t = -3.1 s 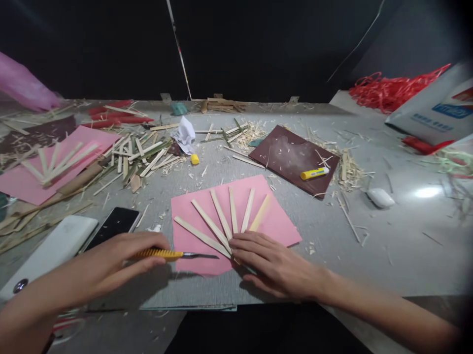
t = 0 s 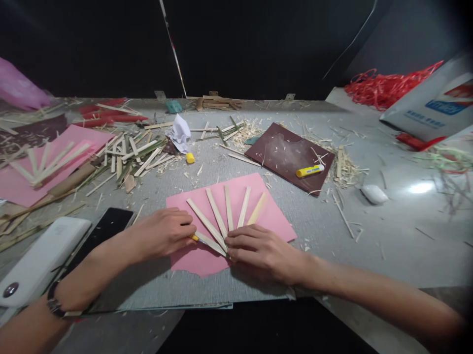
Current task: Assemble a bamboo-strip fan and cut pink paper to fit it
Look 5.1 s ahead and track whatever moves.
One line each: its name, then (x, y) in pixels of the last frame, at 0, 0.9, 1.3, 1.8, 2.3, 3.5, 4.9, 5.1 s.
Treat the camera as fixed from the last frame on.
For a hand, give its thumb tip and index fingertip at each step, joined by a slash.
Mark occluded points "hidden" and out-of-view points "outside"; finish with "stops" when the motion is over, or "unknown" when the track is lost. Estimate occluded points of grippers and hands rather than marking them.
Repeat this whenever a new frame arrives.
yellow utility knife: (194, 238) (181, 230) (175, 225) (165, 218) (161, 216) (137, 206) (169, 181) (169, 181)
left hand: (193, 232)/(183, 241) (179, 228)/(172, 235) (174, 223)/(168, 230) (165, 217)/(161, 224) (160, 214)/(154, 223) (139, 205)/(130, 213) (252, 274)/(263, 232) (248, 280)/(260, 230)
right hand: (237, 263)/(226, 259) (237, 262)/(229, 259) (238, 262)/(229, 259) (238, 262)/(230, 259) (238, 263)/(229, 259) (239, 262)/(229, 259) (272, 268)/(263, 237) (271, 269)/(263, 237)

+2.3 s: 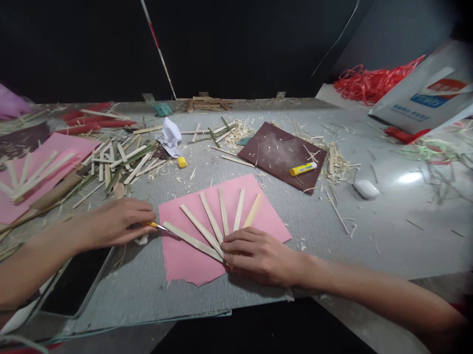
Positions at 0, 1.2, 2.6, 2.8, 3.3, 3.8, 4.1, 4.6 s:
yellow utility knife: (153, 224) (127, 216) (160, 188) stops
left hand: (152, 223)/(146, 233) (129, 215)/(120, 223) (249, 279)/(259, 235) (245, 285)/(256, 233) (244, 284)/(256, 233) (250, 270)/(255, 229) (252, 265)/(255, 231) (253, 269)/(253, 232)
right hand: (234, 269)/(225, 265) (235, 268)/(225, 265) (269, 271)/(259, 240) (269, 272)/(259, 239) (269, 261)/(263, 236) (265, 210)/(269, 198) (267, 207)/(274, 220) (268, 205)/(279, 223)

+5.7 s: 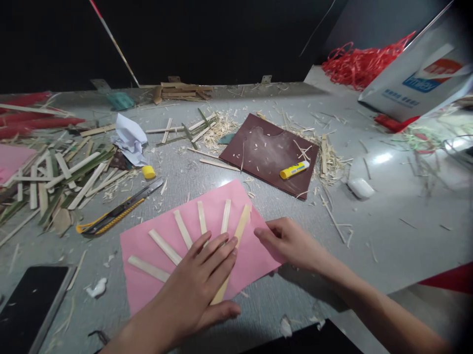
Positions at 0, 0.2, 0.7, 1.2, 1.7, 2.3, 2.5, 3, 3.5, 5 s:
triangular pink paper offcut: (256, 255) (259, 257) (268, 276) (292, 301) (257, 251) (265, 225) stops
pink paper offcut with ragged edge: hidden hidden hidden hidden hidden (170, 305) (168, 307) (169, 308) (165, 316) (94, 311)
left hand: (244, 314)/(241, 258) (244, 315)/(242, 257) (238, 341)/(242, 259) (234, 353)/(245, 261) (149, 327)/(162, 307) (140, 295)/(128, 303) (138, 280)/(127, 290) (149, 288)/(133, 301) (156, 312)/(153, 307) (147, 285)/(151, 261)
right hand: (255, 231)/(274, 245) (256, 235)/(276, 251) (267, 274)/(278, 295) (291, 306)/(304, 336) (276, 276)/(261, 250) (175, 324)/(145, 295) (179, 327)/(150, 293) (181, 323)/(154, 291) (179, 318)/(157, 288) (177, 324)/(155, 295)

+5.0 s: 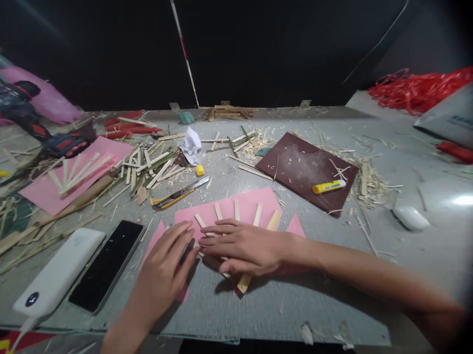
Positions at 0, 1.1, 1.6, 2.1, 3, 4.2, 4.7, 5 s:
triangular pink paper offcut: (295, 228) (293, 250) (340, 238) (344, 233) stops
left hand: (195, 249)/(200, 232) (246, 258)/(253, 263) (223, 239)/(237, 248) (206, 235)/(215, 258) (195, 227)/(190, 259) (202, 229)/(207, 252) (203, 229)/(211, 253) (207, 230)/(211, 255)
right hand: (219, 278)/(201, 257) (290, 264)/(301, 272) (293, 242)/(311, 256) (287, 242)/(304, 255) (284, 245)/(301, 258) (283, 244)/(300, 258) (285, 252)/(279, 250) (282, 258)/(267, 245)

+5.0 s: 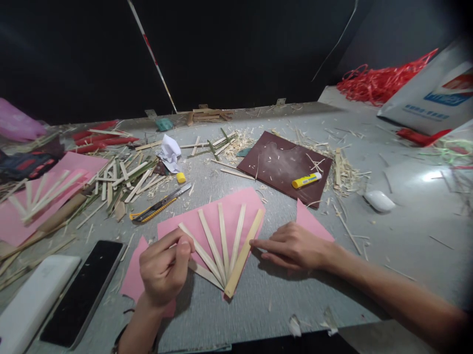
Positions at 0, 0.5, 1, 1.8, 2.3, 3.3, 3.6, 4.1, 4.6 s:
left hand: (186, 241)/(192, 266) (187, 242)/(194, 266) (190, 243)/(191, 269) (224, 314)/(235, 297) (223, 311)/(235, 294) (219, 303)/(232, 293) stops
right hand: (265, 257)/(251, 246) (265, 256)/(251, 247) (265, 256)/(251, 246) (262, 257)/(248, 248) (262, 258)/(247, 247) (264, 238)/(252, 227) (262, 244)/(250, 232) (264, 243)/(251, 232) (255, 258)/(242, 241)

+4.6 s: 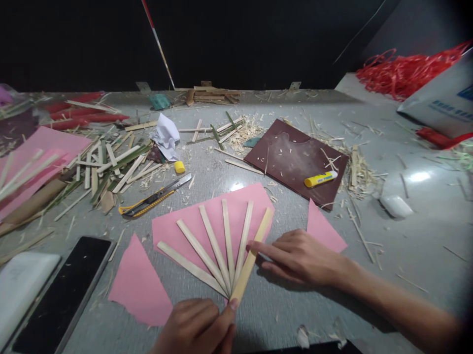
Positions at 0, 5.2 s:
right hand: (265, 266)/(250, 245) (292, 280)/(272, 273)

